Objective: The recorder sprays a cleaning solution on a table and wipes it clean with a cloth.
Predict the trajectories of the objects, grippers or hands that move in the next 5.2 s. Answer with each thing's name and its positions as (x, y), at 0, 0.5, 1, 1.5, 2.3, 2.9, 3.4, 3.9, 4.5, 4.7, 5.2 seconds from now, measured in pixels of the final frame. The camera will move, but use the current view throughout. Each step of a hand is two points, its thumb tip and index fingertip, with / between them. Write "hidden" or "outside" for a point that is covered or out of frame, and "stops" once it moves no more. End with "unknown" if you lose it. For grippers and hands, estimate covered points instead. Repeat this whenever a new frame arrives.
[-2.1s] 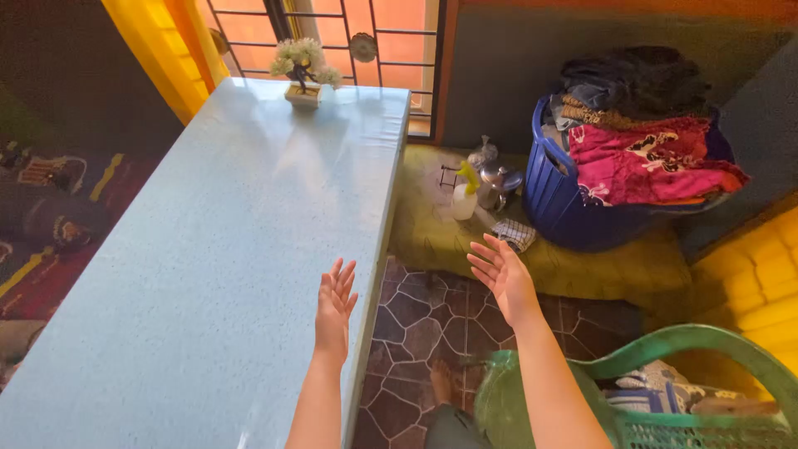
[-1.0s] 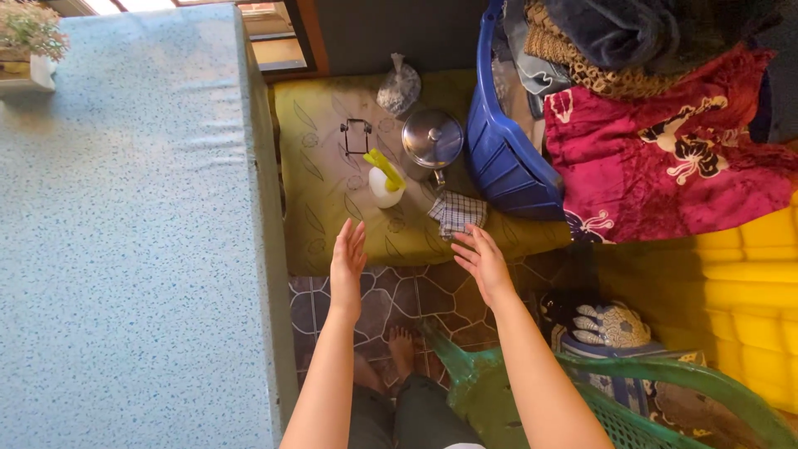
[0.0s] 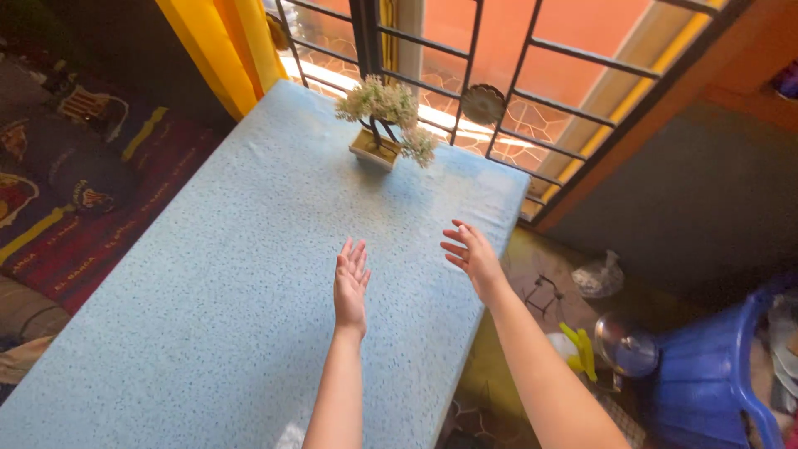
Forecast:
small artificial bonsai in a pot: (382, 125) (382, 125) (381, 149) (430, 241) (539, 362) (507, 329) (513, 316) stops
checkered cloth: (603, 408) (603, 408) (603, 408) (603, 408) (603, 408) (603, 408) (603, 408) (603, 408) (559, 403) (550, 404) (542, 401)
left hand: (338, 257)/(349, 238) (321, 198)/(334, 191) (322, 206)/(335, 198) (358, 277)/(369, 260) (484, 338)/(490, 334) (500, 328)/(485, 316) (499, 343)/(489, 336) (525, 372)/(507, 365) (569, 398)/(551, 385) (560, 400)/(548, 385) (552, 401)/(543, 378)
right hand: (464, 228)/(453, 221) (392, 164)/(399, 165) (397, 177)/(390, 176) (445, 270)/(436, 264) (553, 392)/(532, 385) (491, 350)/(483, 340) (505, 362)/(510, 359) (617, 421)/(616, 434) (583, 415)/(572, 404) (582, 377)/(581, 377) (582, 346)/(584, 340)

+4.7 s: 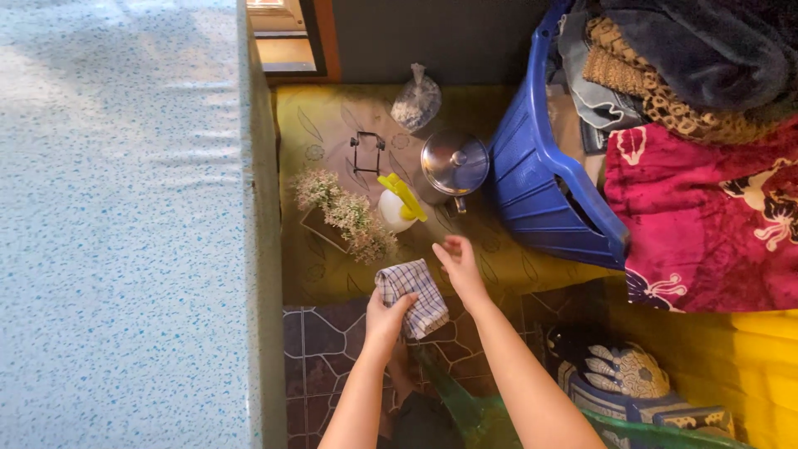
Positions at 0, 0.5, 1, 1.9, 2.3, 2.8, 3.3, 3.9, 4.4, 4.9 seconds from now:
checkered cloth: (414, 297) (389, 314) (281, 388) outside outside outside outside outside outside outside
white spray bottle with yellow trigger: (399, 205) (404, 218) (408, 255) outside outside outside outside stops
left hand: (413, 294)/(402, 280) (389, 313)/(375, 289) (271, 399)/(251, 367) outside outside outside outside outside outside outside
right hand: (435, 249)/(439, 246) (416, 218)/(418, 209) (405, 242)/(418, 227) outside outside outside outside outside outside outside

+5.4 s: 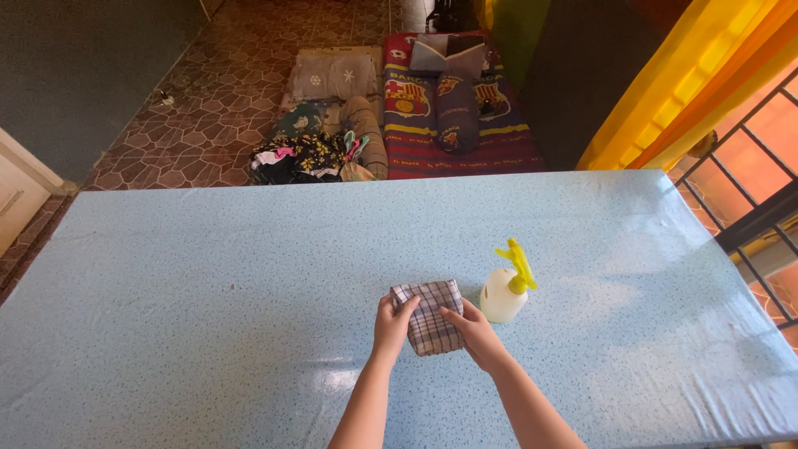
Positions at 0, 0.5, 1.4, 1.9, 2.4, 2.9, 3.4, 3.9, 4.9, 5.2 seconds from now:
checkered cloth: (431, 317) (427, 328) (411, 341) stops
white spray bottle with yellow trigger: (505, 288) (505, 288) (505, 288) (505, 288) (498, 292) (505, 295) (521, 321) (566, 376) (680, 340) (706, 402)
left hand: (415, 298)/(412, 296) (417, 296)/(425, 297) (412, 332)/(394, 303) (432, 363)/(397, 322) (436, 361)/(402, 322) (440, 358)/(406, 308) (440, 365)/(408, 323) (457, 358)/(420, 321) (510, 352)/(467, 317) (508, 352)/(466, 317)
right hand: (444, 309)/(437, 300) (448, 320)/(436, 296) (460, 331)/(461, 326) (494, 309)/(536, 298) (495, 275)/(526, 260) (501, 271)/(523, 256) (535, 294)/(540, 278) (587, 339)/(591, 312) (710, 291)/(707, 277) (713, 340)/(703, 320)

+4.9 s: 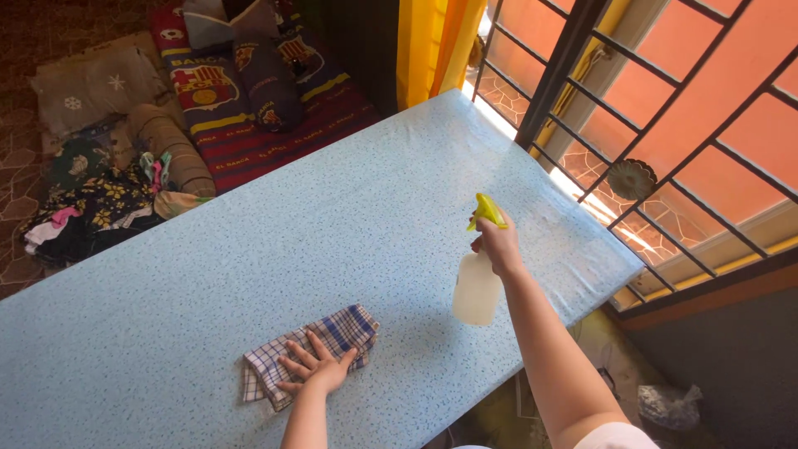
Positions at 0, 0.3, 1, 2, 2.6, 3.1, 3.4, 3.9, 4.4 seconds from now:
checkered cloth: (311, 355) (311, 355) (311, 355) (357, 354) (445, 329) (447, 317) (474, 266) (444, 287) (512, 296)
white spray bottle with yellow trigger: (479, 272) (502, 322) (561, 393) (287, 297) stops
left hand: (357, 348)/(308, 332) (356, 347)/(308, 332) (356, 350)/(305, 332) (287, 378)/(256, 356) (354, 342)/(344, 320) (364, 299)/(361, 281) (356, 276)/(352, 260) (358, 271)/(350, 254) (357, 268)/(350, 252)
right hand: (479, 223)/(476, 210) (486, 273)/(476, 256) (578, 342)/(575, 326) (271, 329)/(293, 262) (456, 337)/(464, 327) (395, 314)/(390, 287) (424, 248)/(421, 228) (395, 261)/(395, 237) (455, 259)/(459, 235)

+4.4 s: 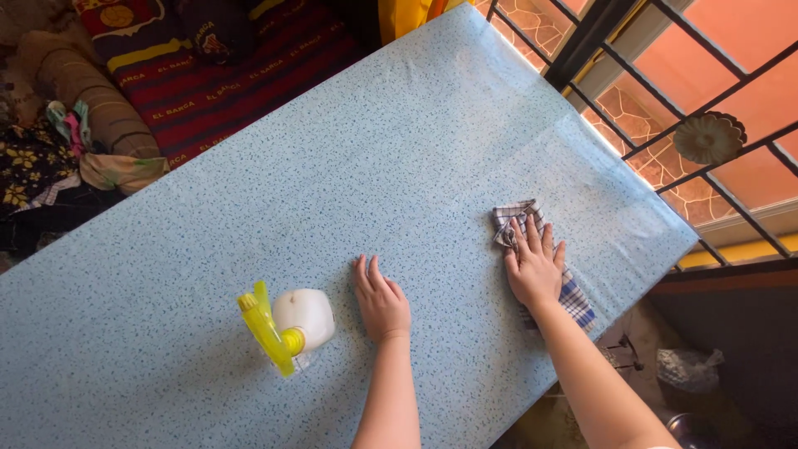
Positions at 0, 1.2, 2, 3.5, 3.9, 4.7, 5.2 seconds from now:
checkered cloth: (541, 266) (527, 216) (387, 125) (556, 127) (470, 191) (595, 163) (465, 206)
left hand: (383, 276)/(371, 256) (370, 240)/(347, 221) (361, 211)/(348, 193) (360, 203)/(347, 191) (369, 192)/(354, 171) stops
right hand: (503, 252)/(508, 221) (493, 211)/(499, 180) (355, 125)/(348, 99) (529, 112)/(540, 87) (438, 198)/(431, 167) (570, 145)/(582, 125) (433, 218)/(427, 188)

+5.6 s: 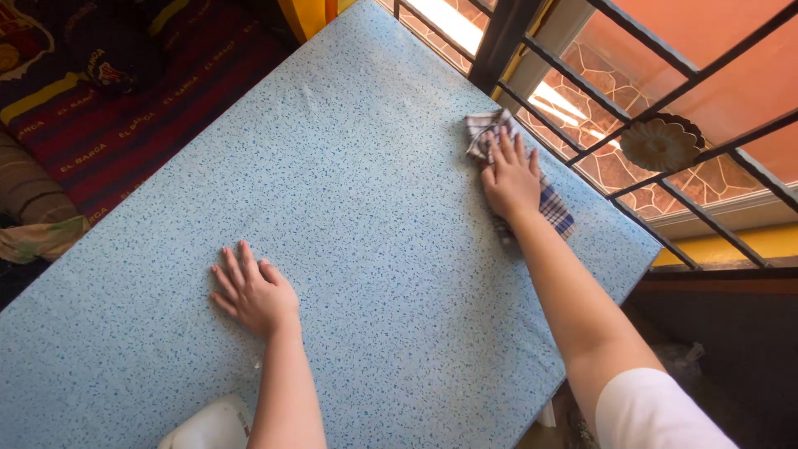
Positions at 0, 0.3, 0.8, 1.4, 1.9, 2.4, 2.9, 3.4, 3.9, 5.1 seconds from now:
checkered cloth: (517, 177) (445, 254) (579, 241) (619, 223) (490, 334) (427, 312) (506, 178) (397, 188) (303, 229) (441, 73)
right hand: (476, 171)/(479, 138) (410, 266)/(406, 229) (543, 224)/(560, 198) (592, 230)/(612, 204) (461, 348)/(445, 312) (394, 330)/(379, 291) (471, 166)/(486, 134) (372, 201)/(354, 169) (266, 264)/(247, 232) (413, 53)/(427, 35)

